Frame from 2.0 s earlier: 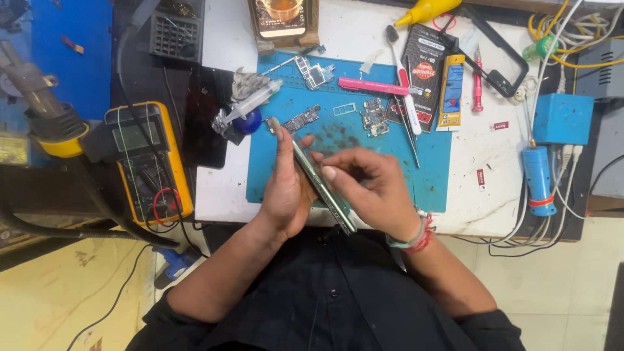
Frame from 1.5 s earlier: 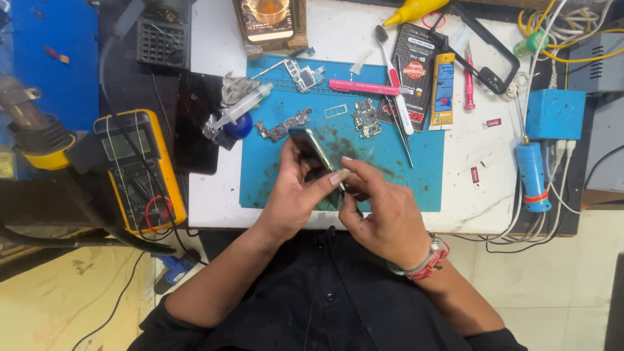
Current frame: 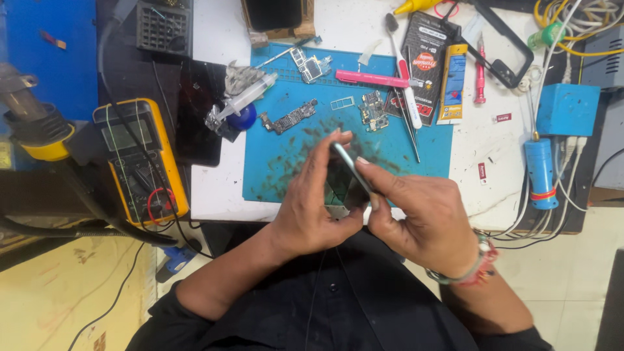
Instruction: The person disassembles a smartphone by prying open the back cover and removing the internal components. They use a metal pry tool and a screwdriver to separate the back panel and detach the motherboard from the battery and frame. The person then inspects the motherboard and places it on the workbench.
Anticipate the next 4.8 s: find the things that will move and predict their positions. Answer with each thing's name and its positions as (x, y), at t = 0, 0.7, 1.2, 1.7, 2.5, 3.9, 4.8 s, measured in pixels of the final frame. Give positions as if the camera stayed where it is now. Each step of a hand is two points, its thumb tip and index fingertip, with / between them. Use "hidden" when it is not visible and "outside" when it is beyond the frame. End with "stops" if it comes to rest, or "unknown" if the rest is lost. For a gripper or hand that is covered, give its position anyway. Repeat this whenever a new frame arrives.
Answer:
smartphone body: (347, 177) (354, 191) (326, 182) (335, 182) (337, 178) (352, 164) (313, 166)
mint green phone back cover: (353, 169) (358, 187) (329, 175) (335, 175) (339, 169) (351, 147) (331, 154)
metal pry tool: (409, 124) (409, 124) (407, 119) (468, 148) (436, 202) (409, 216) (426, 97)
left hand: (360, 208)/(333, 130) (359, 213)/(334, 144) (351, 211)/(302, 137) (355, 194)/(312, 145) (357, 188)/(320, 146) (363, 185)/(344, 142) (316, 175)/(291, 102)
right hand: (374, 200)/(362, 162) (383, 191)/(373, 174) (395, 126)/(408, 122) (446, 139)/(453, 140) (391, 193)/(412, 182) (375, 158)/(385, 161) (344, 201)/(340, 166)

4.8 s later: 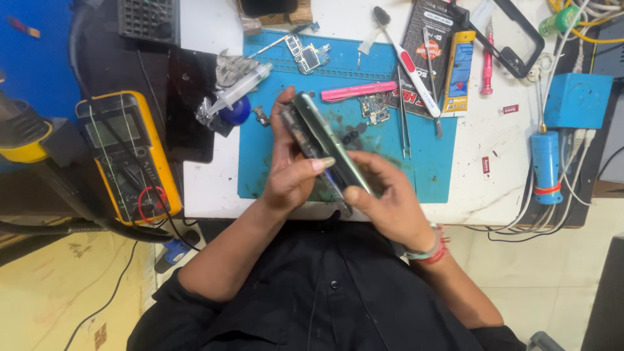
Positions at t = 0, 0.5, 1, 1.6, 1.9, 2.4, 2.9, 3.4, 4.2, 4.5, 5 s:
smartphone body: (314, 156) (308, 161) (310, 168) (313, 171) (312, 171) (306, 168) (328, 157) (346, 152) stops
mint green phone back cover: (333, 144) (354, 131) (408, 82) (396, 60) (407, 51) stops
red precision screwdriver: (487, 64) (487, 64) (487, 64) (487, 64) (487, 64) (487, 64) (487, 64) (487, 64) (487, 64) (511, 42) (522, 101)
left hand: (317, 166)/(290, 87) (278, 142)/(304, 75) (275, 135)/(325, 81) (277, 140)/(346, 94) (276, 137)/(333, 94) (247, 130)/(297, 92) (282, 142)/(296, 95) (319, 179)/(302, 119) (326, 176)/(309, 117) stops
right hand: (346, 193)/(343, 156) (354, 175)/(345, 166) (429, 104)/(404, 97) (394, 112)/(380, 115) (411, 129)/(401, 103) (363, 134)/(358, 120) (341, 199)/(344, 146) (474, 83)/(487, 83) (536, 93)/(551, 75) (521, 73)/(538, 49) (537, 105)/(550, 101)

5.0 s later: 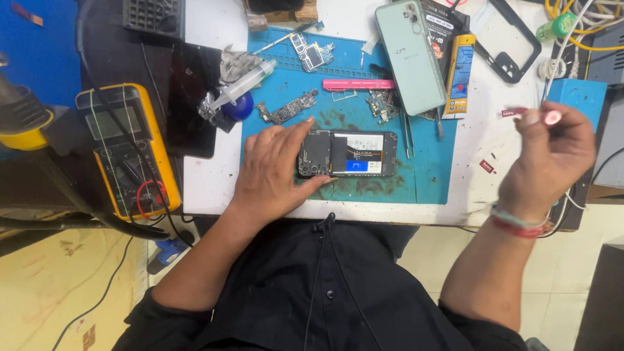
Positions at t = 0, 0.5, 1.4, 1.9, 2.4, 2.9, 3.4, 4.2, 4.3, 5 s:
smartphone body: (347, 154) (340, 156) (334, 155) (333, 154) (337, 155) (333, 155) (341, 155) stops
red precision screwdriver: (534, 115) (354, 128) (343, 134) (342, 126) (330, 122) (328, 121) (332, 121) (298, 131) (298, 129) (303, 133)
left hand: (327, 183)/(307, 118) (326, 185)/(306, 120) (327, 185)/(310, 120) (329, 184)/(310, 117) (330, 187)/(308, 116) (329, 187)/(308, 117) (329, 181)/(311, 127) (313, 156)/(298, 135) stops
right hand: (535, 115)/(547, 111) (367, 133)/(382, 115) (340, 130)/(342, 115) (344, 124)/(348, 109) (360, 123)/(355, 106) (353, 128)/(352, 109) (371, 120)/(387, 95) (330, 129)/(339, 112) (322, 130)/(329, 117) (316, 131)/(330, 125)

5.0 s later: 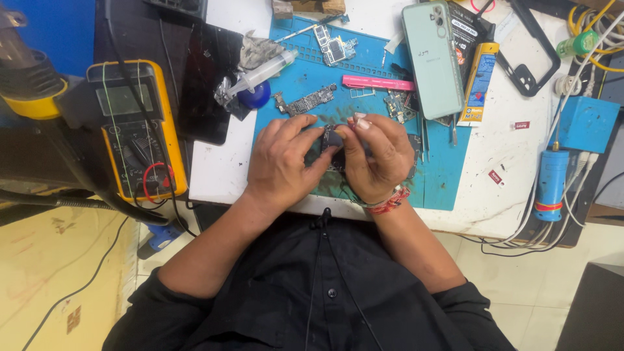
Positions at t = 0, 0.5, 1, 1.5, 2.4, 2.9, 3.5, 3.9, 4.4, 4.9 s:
red precision screwdriver: (349, 124) hidden hidden hidden hidden hidden (337, 110) (393, 127) (390, 135) (377, 139)
left hand: (330, 151)/(321, 129) (330, 152)/(322, 126) (331, 149)/(323, 127) (329, 153)/(323, 130) (330, 124)/(323, 112) (332, 147)/(329, 105) (325, 134)/(321, 126) (340, 125)/(327, 125) (352, 136)/(352, 130) (348, 116)/(338, 114)
right hand: (339, 127)/(357, 121) (338, 130)/(337, 122) (337, 114)/(345, 102) (333, 116)/(330, 105) (326, 146)/(320, 119) (326, 128)/(330, 116) (343, 115)/(342, 94) (406, 128)/(429, 111) (401, 139)/(426, 122) (385, 141)/(405, 128)

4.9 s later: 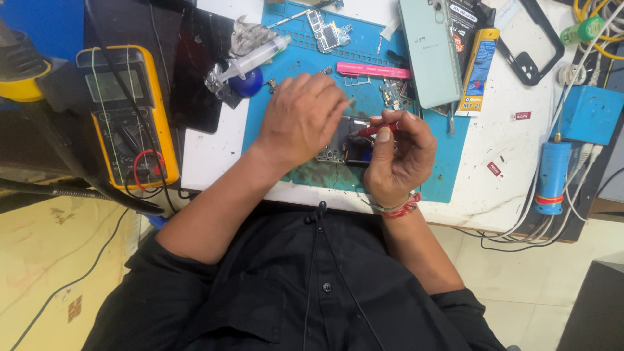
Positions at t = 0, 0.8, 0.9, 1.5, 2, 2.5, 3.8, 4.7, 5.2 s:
red precision screwdriver: (376, 129) (371, 133) (370, 132) (365, 125) (362, 124) (364, 128) (375, 148) (358, 157) (362, 159)
left hand: (346, 106)/(336, 104) (328, 89)/(334, 76) (329, 89)/(336, 75) (323, 84)/(337, 71) (335, 171)/(329, 100) (335, 171)/(334, 101) (318, 155)/(327, 105) (332, 169)/(329, 106) (333, 167)/(327, 105)
right hand: (384, 131)/(405, 117) (367, 138)/(387, 130) (357, 136)/(376, 132) (357, 125)/(369, 112) (369, 125)/(371, 109) (379, 131)/(380, 110) (378, 154)/(404, 137) (365, 162)/(370, 153) (371, 159)/(371, 148)

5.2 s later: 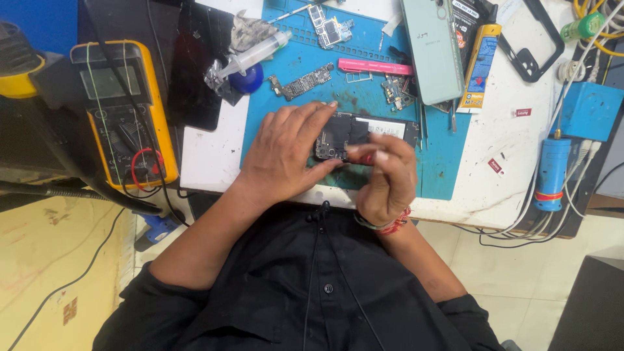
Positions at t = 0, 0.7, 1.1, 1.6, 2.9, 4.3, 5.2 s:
red precision screwdriver: (367, 158) (370, 149) (411, 139) (427, 147) (339, 154) hidden (330, 149)
left hand: (336, 165)/(332, 103) (336, 168)/(334, 103) (349, 148)/(347, 138) (349, 170)/(348, 164) (316, 170)/(311, 132) (307, 164)/(315, 138) (314, 164)/(317, 135)
right hand: (376, 158)/(376, 147) (379, 153)/(393, 133) (427, 143)/(461, 130) (437, 151)/(474, 137) (341, 160)/(362, 147) (317, 164)/(313, 159) (342, 154)/(346, 140)

